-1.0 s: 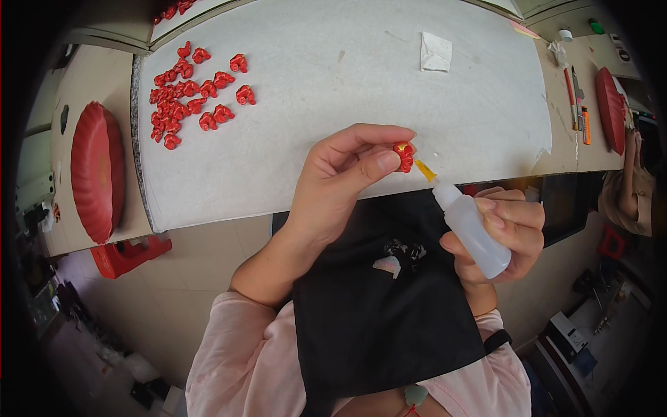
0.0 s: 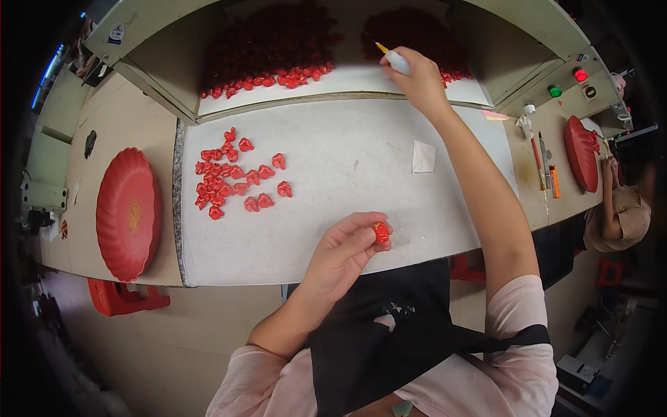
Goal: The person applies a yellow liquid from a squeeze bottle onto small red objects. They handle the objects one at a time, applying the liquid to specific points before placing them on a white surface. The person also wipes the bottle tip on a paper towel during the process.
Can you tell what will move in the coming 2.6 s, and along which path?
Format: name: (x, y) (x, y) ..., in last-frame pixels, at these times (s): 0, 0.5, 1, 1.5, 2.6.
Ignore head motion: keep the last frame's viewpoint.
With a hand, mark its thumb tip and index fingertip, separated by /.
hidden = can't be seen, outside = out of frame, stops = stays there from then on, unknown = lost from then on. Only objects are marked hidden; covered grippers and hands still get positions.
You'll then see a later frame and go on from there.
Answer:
squeeze bottle with yellow tip: (397, 62) (399, 64) (463, 213) (461, 224) (466, 254)
small red figurine: (380, 232) (378, 221) (392, 217) (415, 220) (408, 239)
tiny red piece: hidden hidden (428, 208) (429, 215) (425, 242)
left hand: (367, 232)/(379, 219) (365, 223)/(375, 207) (383, 219)/(394, 201) (405, 224)/(416, 206) (400, 240)/(407, 224)
right hand: (389, 70)/(390, 58) (394, 69)/(392, 57) (429, 213)/(428, 207) (435, 218)/(436, 214) (430, 250)/(435, 242)

